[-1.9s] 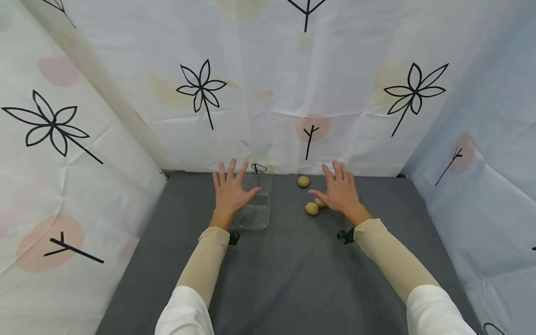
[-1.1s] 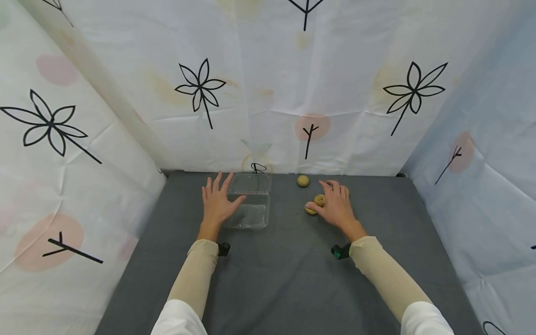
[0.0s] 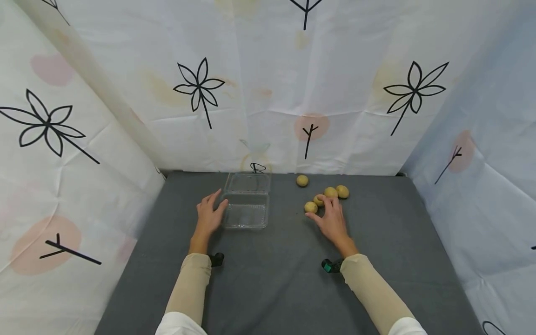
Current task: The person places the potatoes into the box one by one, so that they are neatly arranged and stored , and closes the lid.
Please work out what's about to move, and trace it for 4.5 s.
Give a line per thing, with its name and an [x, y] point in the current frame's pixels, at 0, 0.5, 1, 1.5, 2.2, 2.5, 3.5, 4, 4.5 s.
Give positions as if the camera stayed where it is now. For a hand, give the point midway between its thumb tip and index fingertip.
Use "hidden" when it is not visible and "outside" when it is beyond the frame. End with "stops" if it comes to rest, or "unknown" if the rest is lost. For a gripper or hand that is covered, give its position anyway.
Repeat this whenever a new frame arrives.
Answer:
small yellow potato: [311, 207] [311, 207] [311, 207] [309, 211] [307, 212] [307, 212] [299, 204] [292, 202] [282, 199]
left hand: [221, 195] [218, 200] [218, 204] [219, 206] stops
right hand: [312, 206] [311, 210] [309, 211] [308, 212] [305, 211] [305, 211] [297, 204] [290, 202] [279, 200]

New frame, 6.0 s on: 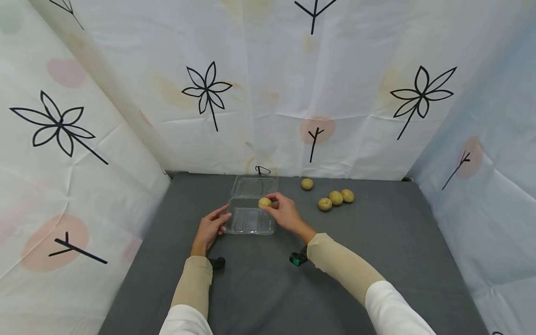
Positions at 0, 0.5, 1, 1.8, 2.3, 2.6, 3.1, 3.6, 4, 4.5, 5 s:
small yellow potato: [265, 203] [259, 204] [253, 205] [248, 207] [248, 207] [245, 209] [246, 218] stops
right hand: [262, 204] [256, 205] [250, 205] [244, 208] [244, 208] [245, 207] [245, 205] [246, 200] [249, 200] [250, 200] [254, 199]

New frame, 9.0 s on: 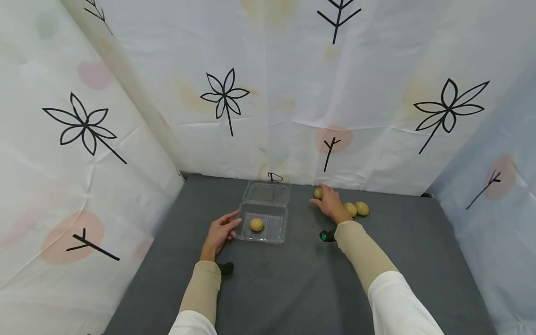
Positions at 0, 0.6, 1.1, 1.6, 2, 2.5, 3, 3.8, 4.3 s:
small yellow potato: [319, 193] [319, 195] [319, 197] [319, 197] [318, 192] [317, 189] [308, 192] [290, 201] [283, 208]
right hand: [315, 191] [316, 195] [318, 195] [316, 195] [317, 191] [313, 188] [304, 192] [284, 202] [278, 209]

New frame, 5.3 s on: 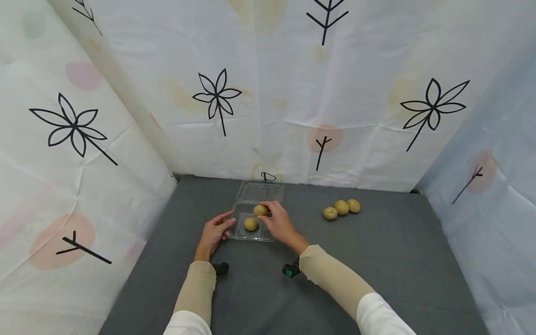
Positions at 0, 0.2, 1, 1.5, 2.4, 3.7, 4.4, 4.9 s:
small yellow potato: [260, 210] [256, 211] [253, 211] [253, 213] [249, 215] stops

